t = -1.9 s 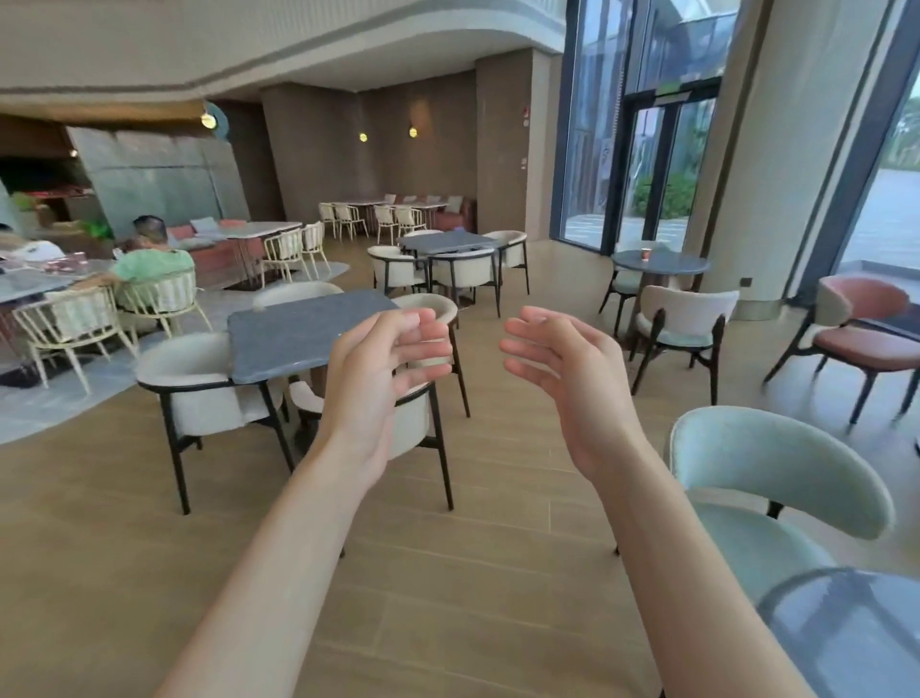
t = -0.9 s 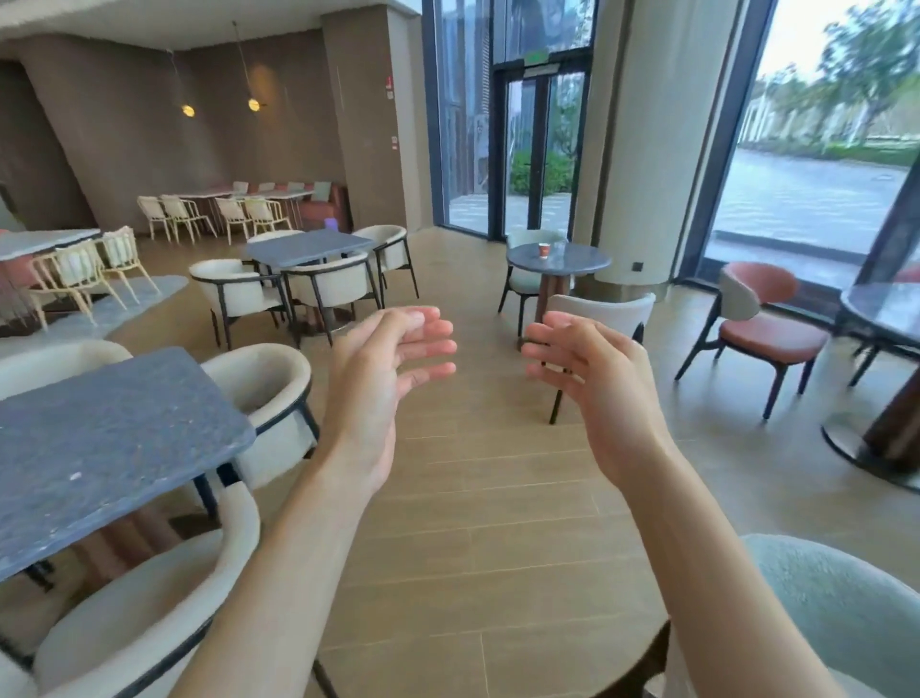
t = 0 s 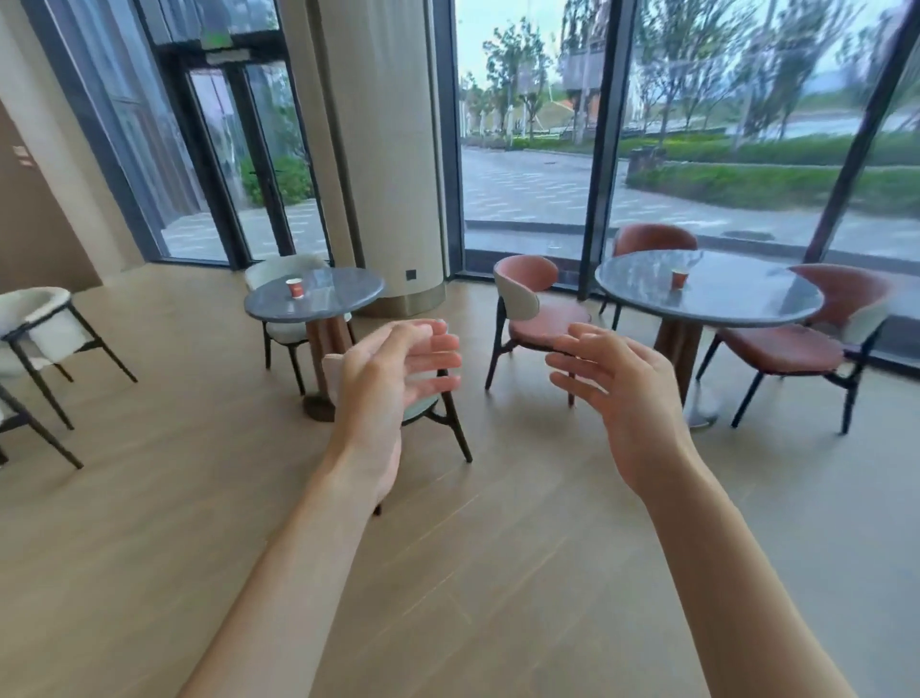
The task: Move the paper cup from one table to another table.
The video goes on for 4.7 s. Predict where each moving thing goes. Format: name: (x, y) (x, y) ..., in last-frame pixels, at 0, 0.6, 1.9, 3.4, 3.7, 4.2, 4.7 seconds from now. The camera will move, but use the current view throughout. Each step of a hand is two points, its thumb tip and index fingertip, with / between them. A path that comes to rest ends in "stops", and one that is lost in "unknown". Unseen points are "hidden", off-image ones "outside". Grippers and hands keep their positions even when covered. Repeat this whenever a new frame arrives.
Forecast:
red paper cup: (678, 278) (678, 278) (678, 278) (667, 264) (629, 232) (583, 221) (565, 244)
left hand: (421, 331)/(448, 330) (545, 239)/(558, 240) (675, 191)/(682, 192) (665, 256)/(667, 253) (619, 233)/(617, 233) (585, 211)/(582, 208) (583, 231)/(574, 227)
right hand: (583, 345)/(568, 328) (644, 265)/(640, 259) (725, 198)/(722, 197) (665, 260)/(665, 258) (628, 226)/(623, 222) (589, 209)/(571, 204) (579, 229)/(553, 220)

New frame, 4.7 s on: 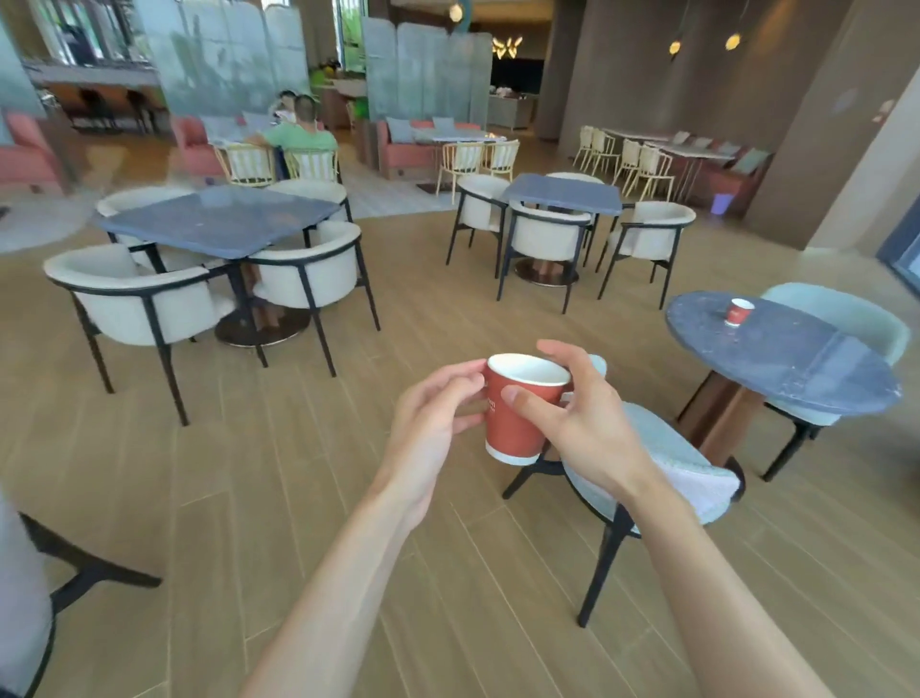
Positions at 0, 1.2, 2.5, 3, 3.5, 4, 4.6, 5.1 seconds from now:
red paper cup: (522, 407) outside outside outside outside outside outside outside
left hand: (471, 382)/(492, 366) outside outside outside outside outside outside outside
right hand: (506, 388)/(537, 339) outside outside outside outside outside outside outside

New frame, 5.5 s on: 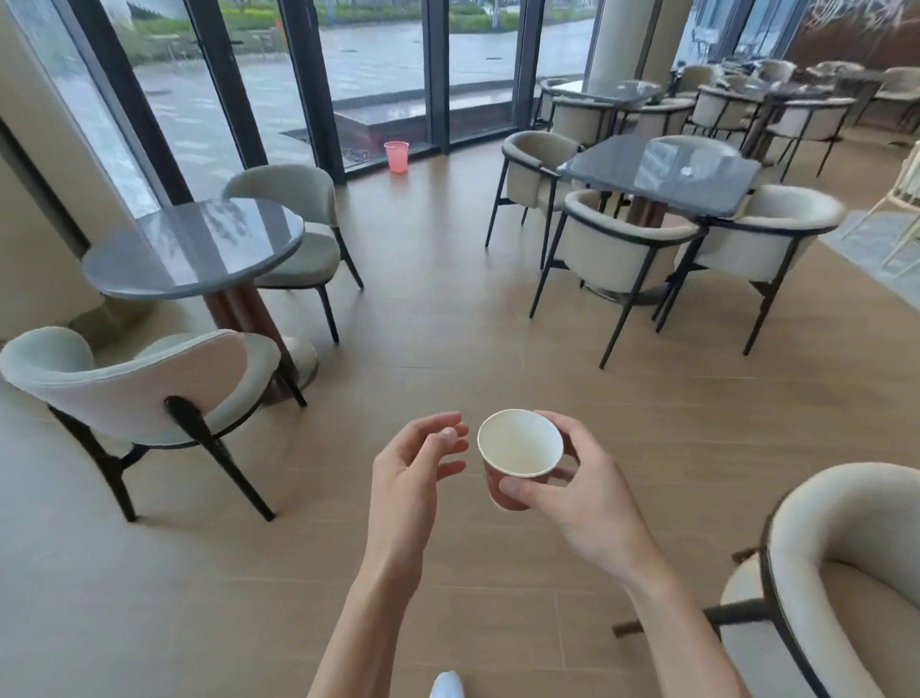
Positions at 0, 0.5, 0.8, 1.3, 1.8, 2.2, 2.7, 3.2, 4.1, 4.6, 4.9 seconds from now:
red paper cup: (517, 456) (513, 259) (524, 189) (492, 140) (461, 94) (456, 86) (449, 70) (452, 56) (508, 51) (536, 50) (556, 49)
left hand: (445, 434)/(466, 422) (469, 246)/(482, 239) (490, 180)/(500, 175) (462, 140)/(469, 136) (437, 91)/(442, 87) (437, 83)/(441, 80) (434, 70)/(438, 68) (441, 50)/(443, 52) (499, 49)/(502, 48) (529, 45)/(533, 43) (552, 44)/(554, 43)
right hand: (503, 490)/(529, 419) (500, 274)/(520, 240) (515, 199)/(530, 175) (486, 150)/(497, 130) (455, 101)/(465, 87) (451, 90)/(459, 79) (445, 74)/(452, 65) (448, 59)/(456, 52) (504, 53)/(513, 48) (532, 52)/(541, 47) (552, 51)/(561, 47)

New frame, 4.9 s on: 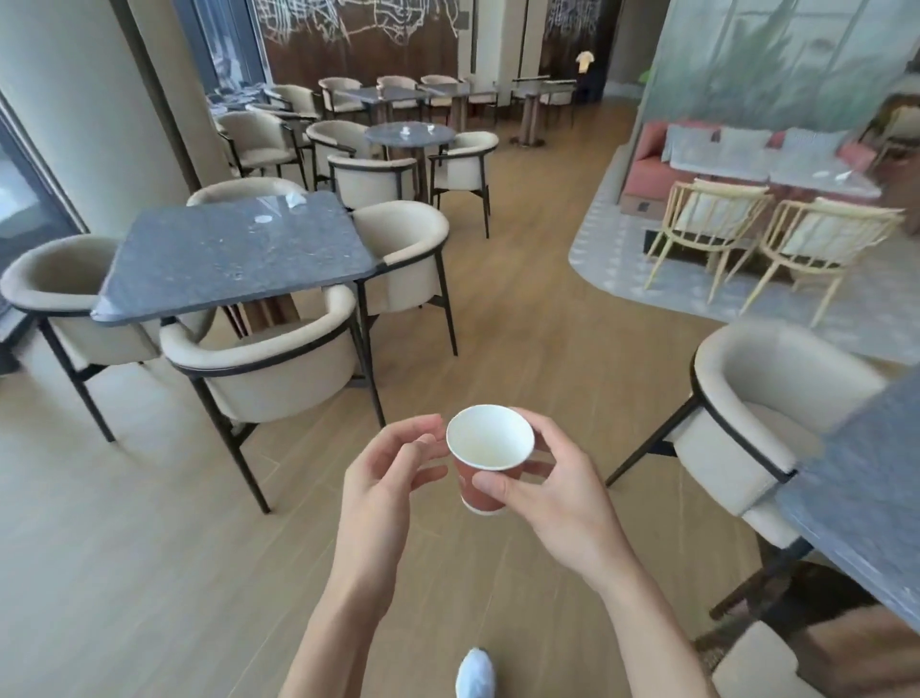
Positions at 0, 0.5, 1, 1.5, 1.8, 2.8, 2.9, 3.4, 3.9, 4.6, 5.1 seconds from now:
red paper cup: (489, 455) (540, 242) (554, 178) (572, 147) (583, 126) (566, 90) (566, 91) (566, 78) (551, 74) (540, 67) (525, 65)
left hand: (423, 442)/(446, 428) (512, 219)/(525, 215) (530, 166)/(541, 162) (554, 140)/(563, 138) (568, 120)/(577, 116) (550, 84)/(553, 86) (554, 87)/(557, 89) (560, 71)/(563, 70) (540, 67)/(542, 68) (535, 61)/(536, 62) (521, 61)/(522, 60)
right hand: (473, 483)/(497, 418) (532, 251)/(548, 221) (547, 183)/(560, 165) (567, 148)/(579, 139) (578, 128)/(587, 119) (563, 91)/(569, 86) (564, 91)/(570, 87) (563, 79)/(567, 74) (549, 75)/(553, 70) (539, 68)/(541, 64) (525, 66)/(525, 62)

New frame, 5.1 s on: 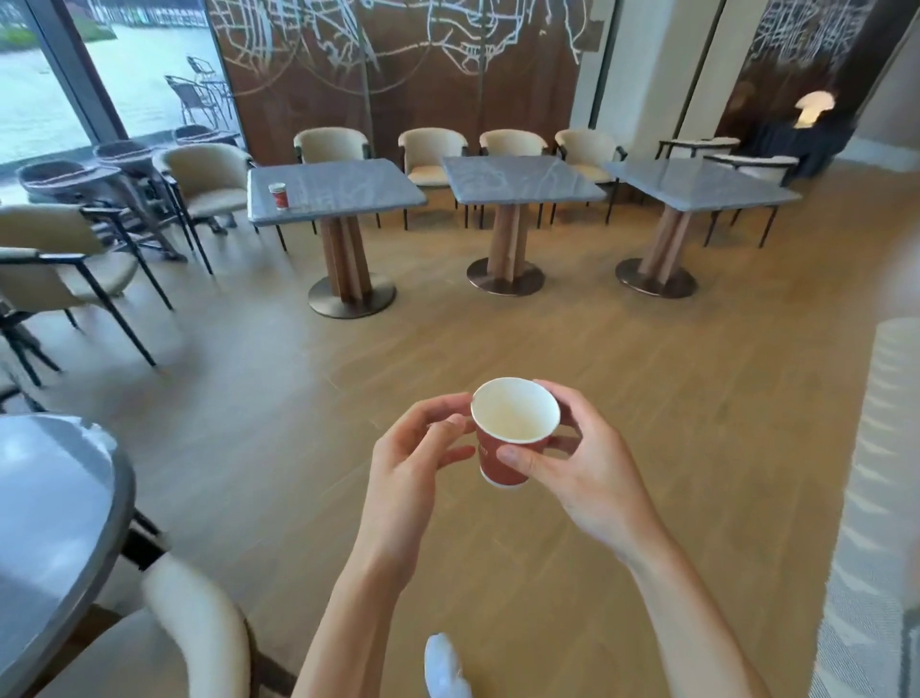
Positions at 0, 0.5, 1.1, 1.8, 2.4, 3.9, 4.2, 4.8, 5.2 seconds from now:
red paper cup: (512, 429) (442, 228) (361, 157) (312, 127) (292, 130) (279, 187) stops
left hand: (457, 421)/(478, 406) (409, 223)/(423, 214) (339, 152)/(345, 147) (278, 120)/(282, 117) (260, 126)/(263, 123) (274, 180)/(271, 183) (264, 171)/(261, 174) (223, 122)/(221, 123) (219, 122)/(214, 124)
right hand: (495, 454)/(526, 386) (435, 241)/(452, 212) (356, 165)/(363, 148) (309, 134)/(317, 122) (291, 135)/(295, 125) (281, 189)/(281, 183) (278, 181)/(280, 177) (244, 123)/(241, 122) (229, 122)/(218, 128)

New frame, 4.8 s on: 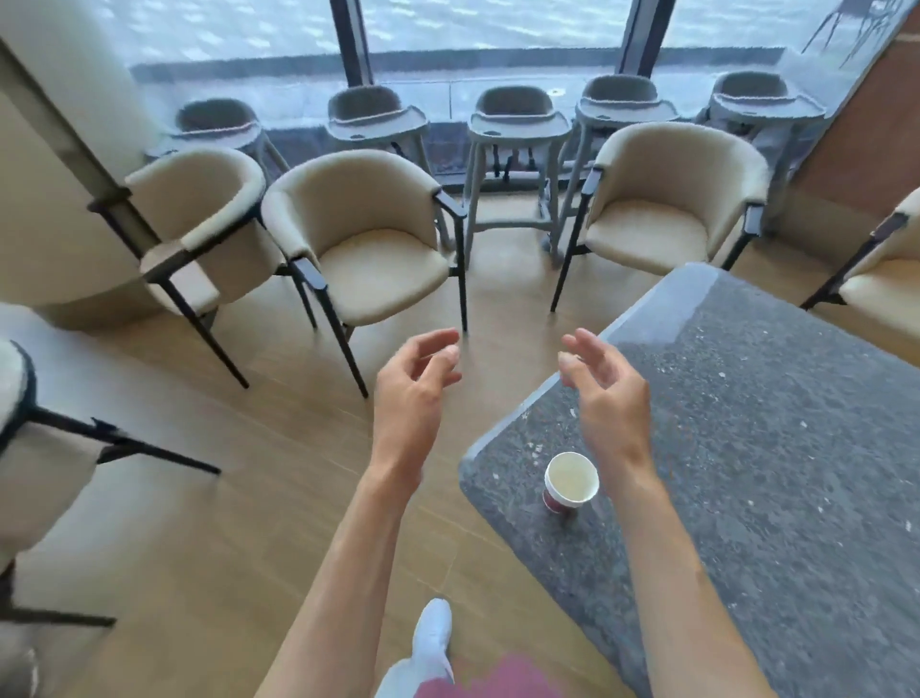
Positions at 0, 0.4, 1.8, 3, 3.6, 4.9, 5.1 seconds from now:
left hand: (449, 350)/(458, 337) (80, 587)/(116, 539) unknown
right hand: (561, 357)/(571, 332) (329, 462)/(334, 418) unknown

